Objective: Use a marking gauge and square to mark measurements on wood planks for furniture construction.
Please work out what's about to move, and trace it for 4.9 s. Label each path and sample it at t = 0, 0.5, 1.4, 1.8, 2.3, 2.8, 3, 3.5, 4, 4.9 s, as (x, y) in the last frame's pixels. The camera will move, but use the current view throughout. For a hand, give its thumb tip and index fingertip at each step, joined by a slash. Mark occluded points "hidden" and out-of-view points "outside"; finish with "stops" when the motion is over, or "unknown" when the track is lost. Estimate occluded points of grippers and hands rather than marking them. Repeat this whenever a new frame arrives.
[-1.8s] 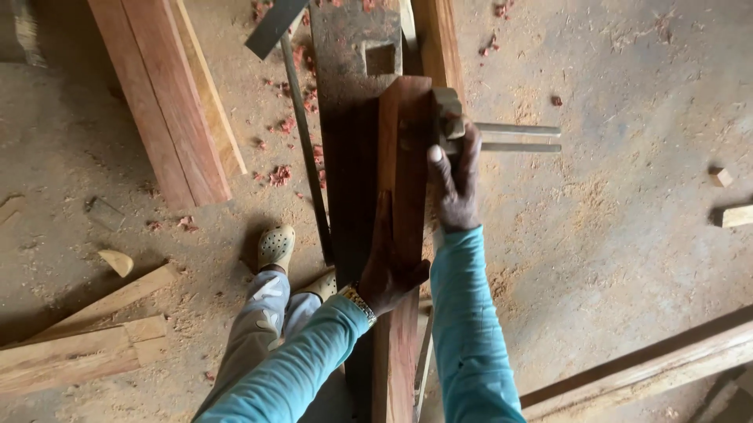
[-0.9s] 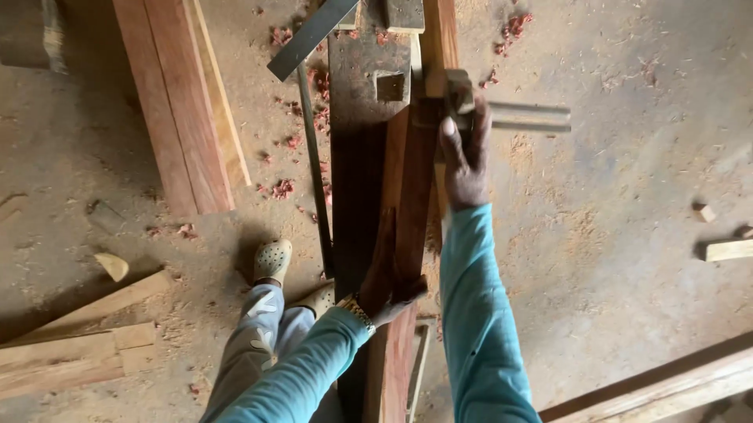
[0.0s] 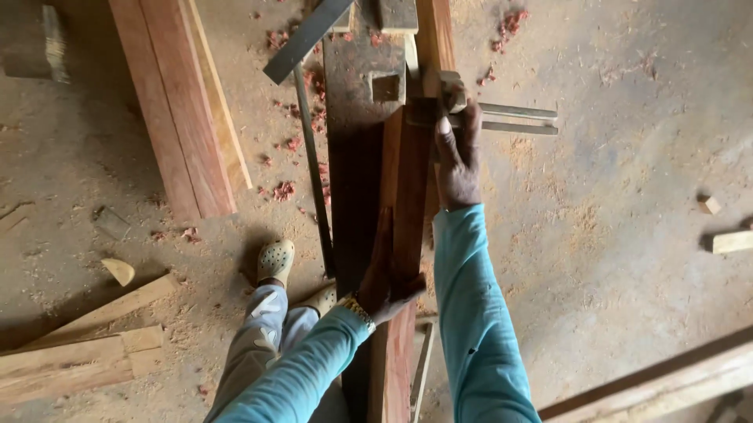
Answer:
wooden marking gauge: (462, 108) (455, 175) (454, 193) (459, 88) (463, 133) (464, 127) (480, 70) (454, 394) (445, 388) (442, 378)
reddish wood plank: (401, 264) (400, 266) (400, 259) (402, 265) (401, 265) (399, 261) (401, 267) (411, 294) (405, 282) (403, 272)
left hand: (424, 270)/(400, 220) (425, 277)/(390, 216) (424, 279)/(390, 220) (419, 291)/(409, 253) (423, 296)/(407, 248) (424, 283)/(403, 229) (421, 285)/(398, 244) (429, 221)/(400, 196) (433, 171)/(383, 159) (421, 196)/(390, 195)
right hand: (439, 121)/(463, 87) (429, 208)/(462, 175) (424, 221)/(456, 192) (427, 116)/(463, 76) (434, 172)/(468, 140) (433, 165)/(471, 130) (450, 100)/(489, 61) (441, 370)/(470, 370) (432, 363)/(452, 374) (427, 355)/(446, 366)

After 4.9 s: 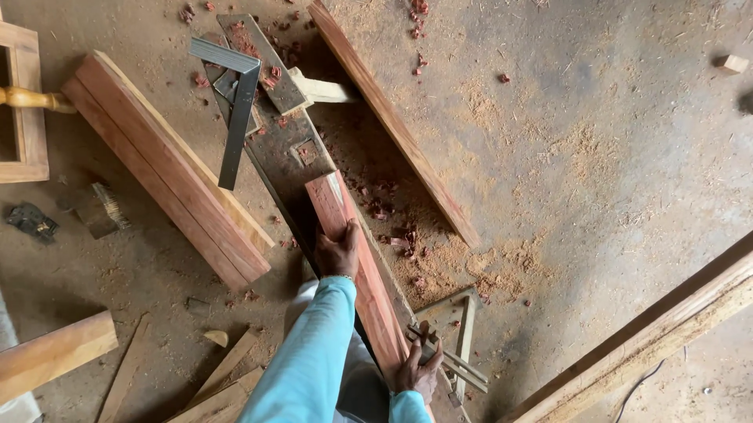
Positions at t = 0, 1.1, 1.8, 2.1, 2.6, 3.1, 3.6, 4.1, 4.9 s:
wooden marking gauge: (438, 354) (421, 297) (436, 298) (453, 276) (465, 250) (456, 245) (449, 262) (437, 287) (403, 325)
reddish wood plank: (367, 288) (394, 276) (395, 281) (410, 278) (417, 275) (410, 271) (401, 292) (385, 298) (377, 335)
left hand: (355, 226)/(338, 231) (379, 238)/(376, 239) (318, 243)/(313, 232) (352, 260)/(346, 241) (371, 276)/(375, 250) (370, 285)/(379, 254) (363, 306)/(364, 262) (355, 316)/(354, 276) (320, 282)/(361, 265)
right hand: (416, 341)/(443, 342) (424, 295)/(433, 310) (445, 288)/(447, 293) (460, 281)/(461, 286) (480, 261)/(481, 265) (470, 252)/(462, 258) (452, 270)/(453, 275) (424, 293)/(438, 295) (376, 330)/(407, 335)

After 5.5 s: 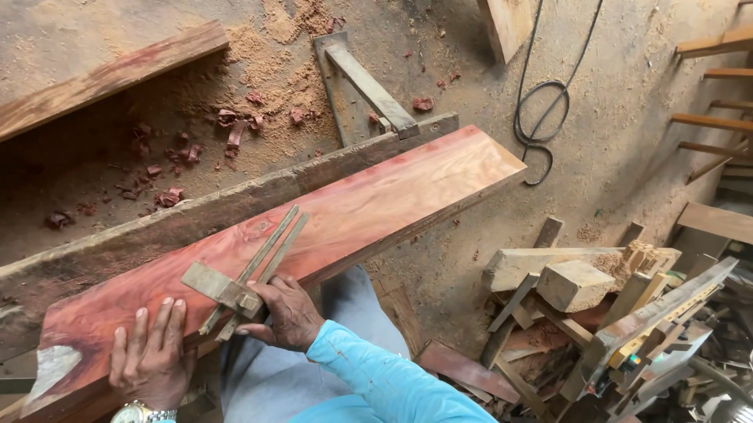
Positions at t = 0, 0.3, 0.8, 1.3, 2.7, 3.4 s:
wooden marking gauge: (238, 287) (240, 293) (247, 296) (233, 283) (205, 360) (3, 379)
reddish wood plank: (288, 244) (289, 242) (301, 242) (299, 240) (304, 161) (304, 161)
left hand: (186, 347)/(179, 303) (189, 350)/(183, 304) (198, 355)/(192, 306) (187, 343)/(186, 295) (183, 402)/(189, 358) outside
right hand: (241, 334)/(252, 286) (252, 335)/(254, 291) (262, 334)/(260, 295) (253, 322)/(248, 281) (333, 344)/(334, 307) (391, 411)/(385, 405)

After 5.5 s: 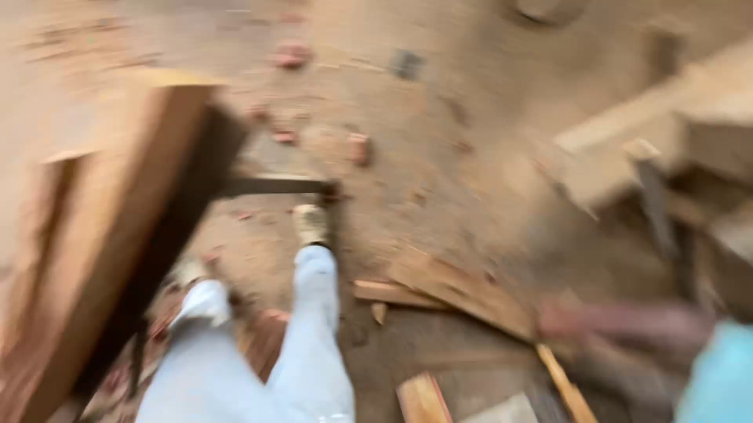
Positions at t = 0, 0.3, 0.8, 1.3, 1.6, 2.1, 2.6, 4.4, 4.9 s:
yellow pencil: hidden hidden (185, 307) (112, 265) (76, 243) (23, 349) (81, 316) hidden hidden
right hand: (683, 195)/(683, 188) (463, 213)/(460, 202) (194, 315)/(189, 302) (114, 273)/(122, 256) (64, 242)/(73, 223) (30, 324)/(32, 307) (91, 342)/(83, 323) unknown

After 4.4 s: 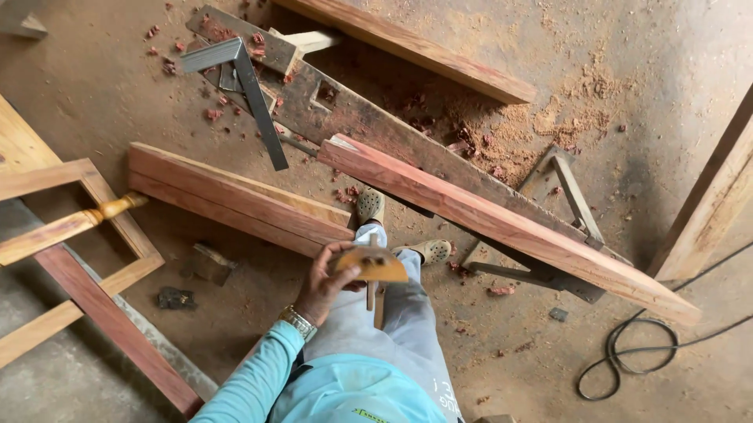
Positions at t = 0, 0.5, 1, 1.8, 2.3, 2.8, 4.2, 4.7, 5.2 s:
wooden marking gauge: (371, 264) (337, 251) (369, 283) (507, 357) (471, 350) (495, 374) outside outside outside
reddish wood plank: (494, 223) (494, 223) (494, 223) (463, 214) (447, 225) (494, 260) (554, 310) (553, 304) (553, 300)
left hand: (360, 270)/(358, 249) (318, 256)/(330, 243) (358, 277)/(363, 259) (404, 252)/(420, 208) (309, 172)/(341, 148) (371, 296)/(437, 268) outside outside/(528, 410) (471, 414)/(513, 395)

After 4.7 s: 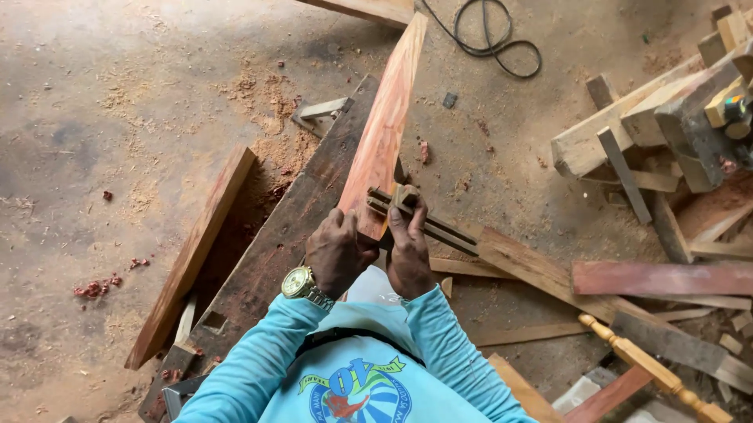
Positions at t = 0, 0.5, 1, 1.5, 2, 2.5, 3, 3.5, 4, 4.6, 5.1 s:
wooden marking gauge: (407, 213) (406, 210) (395, 186) (382, 168) (409, 140) (440, 77) (446, 50) (449, 42) (448, 40) (440, 41) (447, 44)
reddish wood plank: (381, 141) (385, 140) (381, 129) (370, 126) (399, 87) (418, 49) (422, 23) (421, 25) (424, 16) (418, 12) (416, 22)
left hand: (372, 252)/(354, 222) (372, 255)/(354, 227) (358, 236)/(343, 206) (348, 217)/(336, 184) (377, 183)/(367, 138) (405, 114)/(398, 67) (418, 85)/(406, 41) (416, 87)/(409, 35) (417, 81)/(411, 27) (413, 82)/(403, 28) (417, 92)/(404, 37)
right hand: (398, 208)/(403, 188) (395, 204)/(405, 183) (383, 183)/(398, 166) (367, 174)/(385, 156) (387, 148)/(409, 128) (422, 67)/(439, 65) (440, 36)/(443, 38) (441, 34)/(445, 28) (439, 31)/(444, 30) (429, 33)/(433, 34) (439, 38)/(441, 35)

